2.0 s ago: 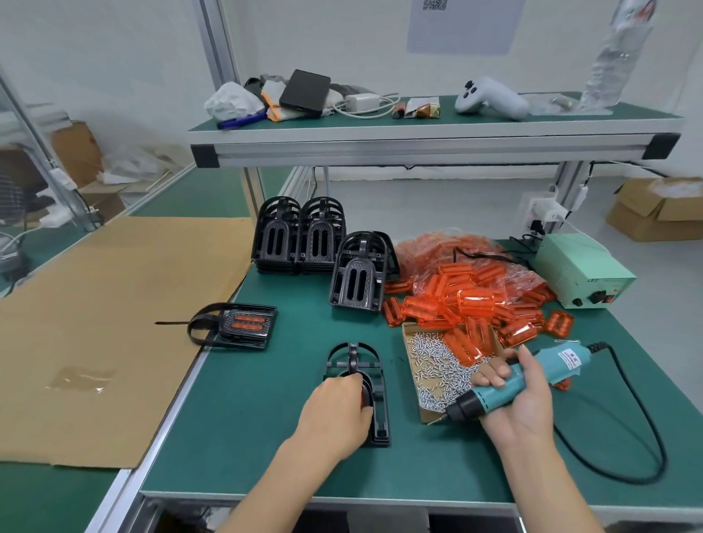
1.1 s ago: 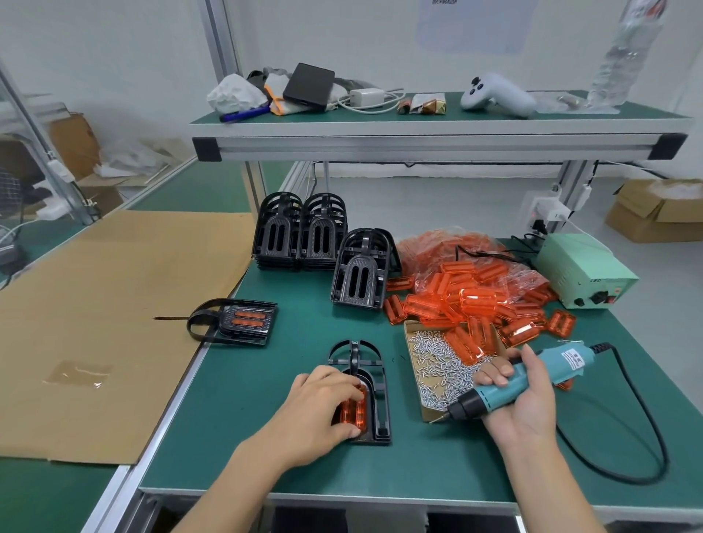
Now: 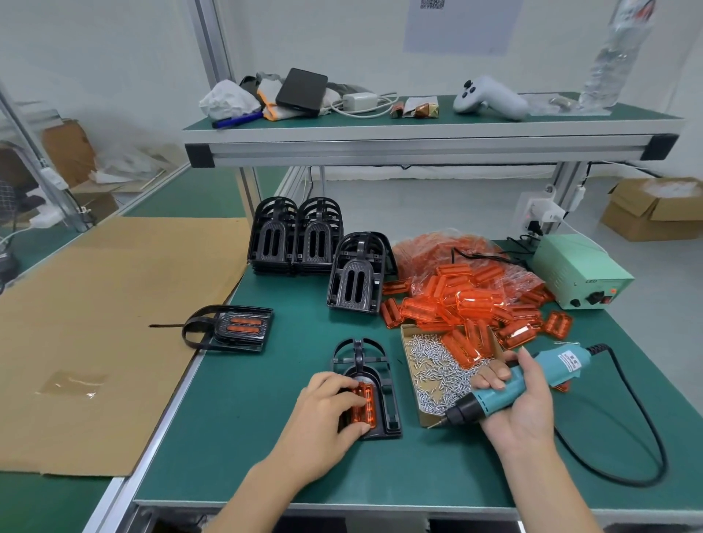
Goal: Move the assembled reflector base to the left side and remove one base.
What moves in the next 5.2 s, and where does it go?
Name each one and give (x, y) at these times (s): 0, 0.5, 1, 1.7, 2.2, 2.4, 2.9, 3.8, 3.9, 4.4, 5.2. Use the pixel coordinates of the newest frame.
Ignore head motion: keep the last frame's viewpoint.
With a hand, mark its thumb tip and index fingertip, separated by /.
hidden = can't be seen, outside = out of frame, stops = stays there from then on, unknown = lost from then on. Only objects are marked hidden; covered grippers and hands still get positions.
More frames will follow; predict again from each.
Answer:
teal electric screwdriver: (518, 384) (519, 384) (519, 383) (521, 364) (511, 364) (506, 364) (427, 306) (383, 304) (383, 305) (371, 306) (369, 307)
black plastic base: (366, 390) (350, 390) stops
small silver screw: hidden hidden hidden (418, 394) (407, 398) (403, 399) (361, 378) hidden hidden hidden hidden
left hand: (371, 424)/(369, 397) (435, 388)/(423, 383) (439, 380)/(435, 385) (411, 405)/(416, 399) (397, 397)/(407, 404) (393, 397)/(402, 405) (364, 381)/(361, 379) (365, 380)/(362, 379) (366, 381)/(362, 379) (365, 382)/(361, 375) (374, 434)/(362, 418)
right hand: (512, 347)/(510, 360) (513, 346)/(511, 359) (512, 346)/(509, 358) (525, 324)/(517, 337) (512, 325)/(504, 338) (505, 323)/(497, 336) (394, 281)/(404, 292) (355, 293)/(360, 306) (354, 293)/(361, 306) (342, 299)/(350, 314) (340, 301)/(348, 316)

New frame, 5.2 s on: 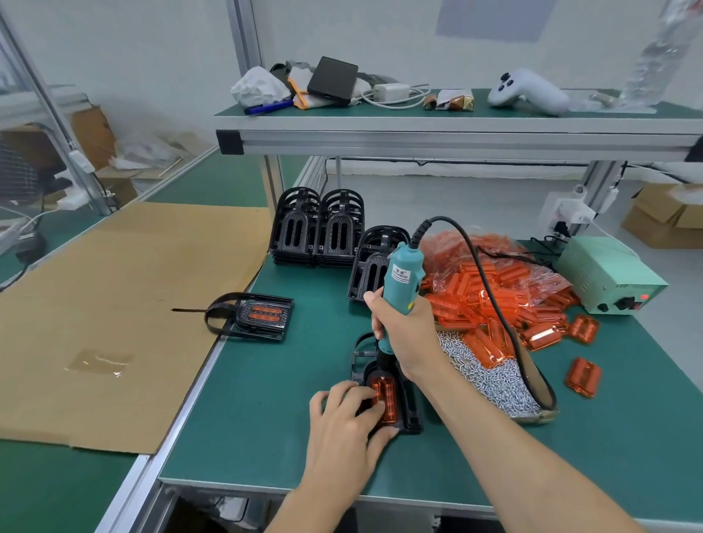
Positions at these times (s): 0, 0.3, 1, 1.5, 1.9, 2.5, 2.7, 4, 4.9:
teal electric screwdriver: (398, 301) (397, 304) (439, 292) (596, 365) (595, 376) (573, 355) (554, 347) (525, 342) (507, 334)
small silver screw: hidden hidden hidden hidden hidden (448, 377) (438, 372) (418, 376) (405, 382)
left hand: (396, 428)/(382, 411) (396, 428)/(382, 411) (397, 428)/(383, 410) (460, 374)/(453, 378) (469, 384)/(459, 388) (440, 377)/(442, 376) (430, 376)/(435, 373) (409, 371)/(414, 380) (398, 371)/(403, 381)
right hand: (368, 294)/(376, 309) (365, 299)/(372, 314) (403, 275)/(410, 282) (595, 327)/(589, 339) (594, 337)/(592, 350) (571, 317)/(568, 330) (550, 307)/(546, 321) (522, 303)/(518, 316) (497, 296)/(493, 309)

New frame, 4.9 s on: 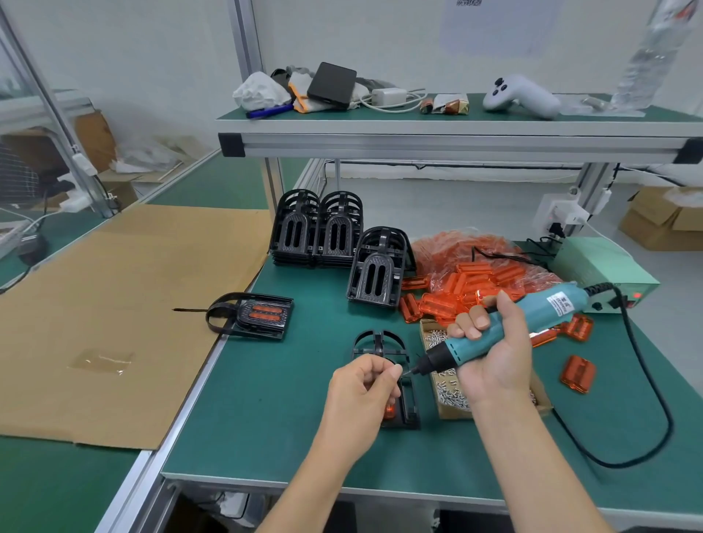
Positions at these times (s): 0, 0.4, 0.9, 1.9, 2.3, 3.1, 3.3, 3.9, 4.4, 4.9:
teal electric screwdriver: (501, 330) (480, 315) (472, 318) (417, 332) (399, 335) (397, 337) (398, 338) (532, 377) (532, 383) (530, 383)
black plastic base: (387, 374) (387, 374) (387, 374) (387, 374) (387, 374) (387, 374) (387, 374) (387, 379) (383, 364) (324, 363)
orange reflector: (389, 410) (389, 410) (389, 410) (389, 410) (389, 410) (389, 410) (389, 410) (385, 394) (350, 382) (321, 372)
small silver screw: (402, 377) (384, 365) (391, 382) (388, 406) (385, 408) (382, 411) (383, 410) hidden hidden hidden
left hand: (395, 367)/(400, 376) (375, 370)/(383, 359) (387, 386)/(388, 389) (388, 410)/(385, 406) (387, 409)/(384, 407) (382, 417)/(379, 410) (383, 416)/(380, 410) (410, 415)/(393, 413) (408, 393)/(386, 370) (306, 346)/(293, 365)
right hand: (491, 293)/(487, 306) (465, 278)/(464, 292) (443, 289)/(449, 302) (381, 319)/(389, 330) (364, 324)/(371, 337) (362, 332)/(374, 347) (364, 331)/(371, 341) (529, 341)/(527, 354) (534, 348)/(530, 359) (531, 347)/(527, 358)

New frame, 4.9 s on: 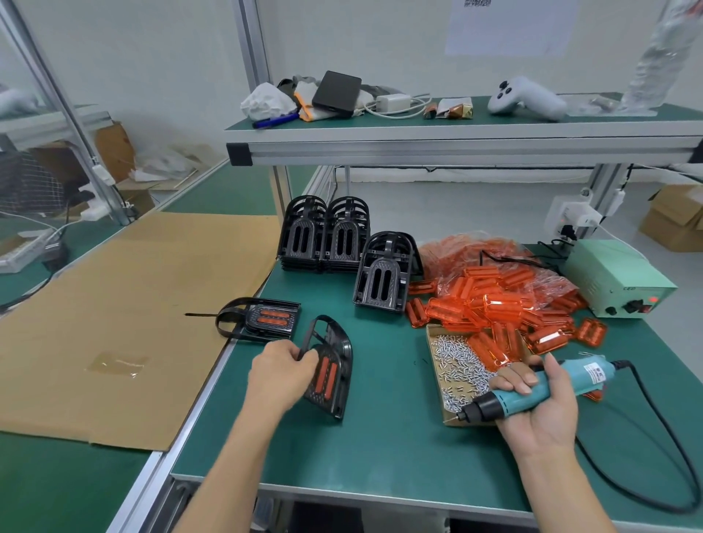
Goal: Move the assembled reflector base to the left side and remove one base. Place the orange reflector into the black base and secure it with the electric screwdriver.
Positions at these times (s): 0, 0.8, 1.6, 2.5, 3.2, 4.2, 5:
black plastic base: (326, 368) (302, 331) (258, 312) (260, 307) stops
orange reflector: (325, 377) (312, 339) (272, 313) (273, 308) stops
black plastic base: (383, 274) (383, 274) (383, 274) (383, 274) (390, 259) (379, 335) (388, 391)
left hand: (311, 350)/(299, 370) (277, 350)/(272, 352) (253, 330)/(255, 331) (252, 317)/(254, 324) (409, 280)/(381, 264) (364, 340)/(379, 335) (369, 400)/(350, 412)

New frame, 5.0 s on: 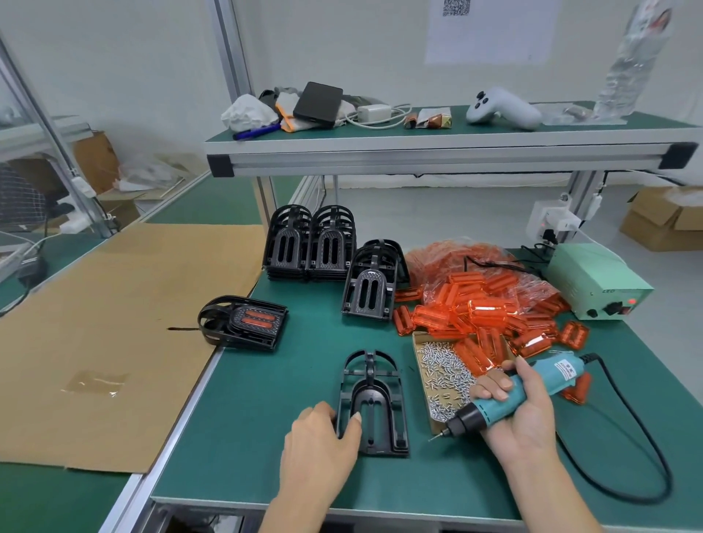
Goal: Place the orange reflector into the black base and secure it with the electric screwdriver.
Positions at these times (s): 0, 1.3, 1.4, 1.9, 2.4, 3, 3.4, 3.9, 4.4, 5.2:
orange reflector: (473, 357) (476, 357) (476, 357) (462, 357) (371, 367) (371, 420) (370, 418) (370, 419) (371, 418) (366, 398)
left hand: (355, 411)/(336, 424) (466, 364)/(472, 346) (466, 364)/(470, 347) (470, 364)/(464, 343) (380, 379)/(366, 380) (384, 445)/(366, 438) (379, 443)/(360, 439) (381, 439)/(379, 398) (382, 440)/(381, 397) (389, 400)/(348, 387)

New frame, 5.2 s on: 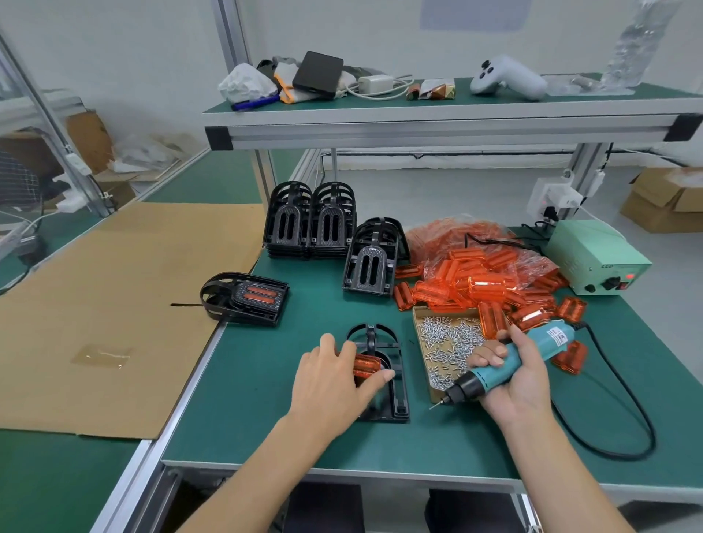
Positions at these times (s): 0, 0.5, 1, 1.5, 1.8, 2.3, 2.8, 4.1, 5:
orange reflector: (368, 368) (367, 380) (373, 385) (374, 389) (372, 390) (369, 376) stops
small silver screw: hidden hidden hidden hidden hidden hidden hidden (417, 366) (434, 380)
left hand: (390, 368)/(350, 358) (381, 390)/(348, 384) (375, 399)/(380, 378) (377, 396)/(382, 382) (381, 396)/(383, 372) (439, 361)/(441, 354) (434, 366)/(438, 347) (412, 356)/(418, 366) (430, 382)/(433, 378)
right hand: (504, 326)/(503, 338) (503, 324)/(502, 338) (504, 324)/(502, 337) (503, 325)/(501, 336) (503, 324)/(501, 337) (505, 324)/(503, 336) (505, 323)/(502, 336) (511, 323)/(509, 336) (523, 323)/(518, 335)

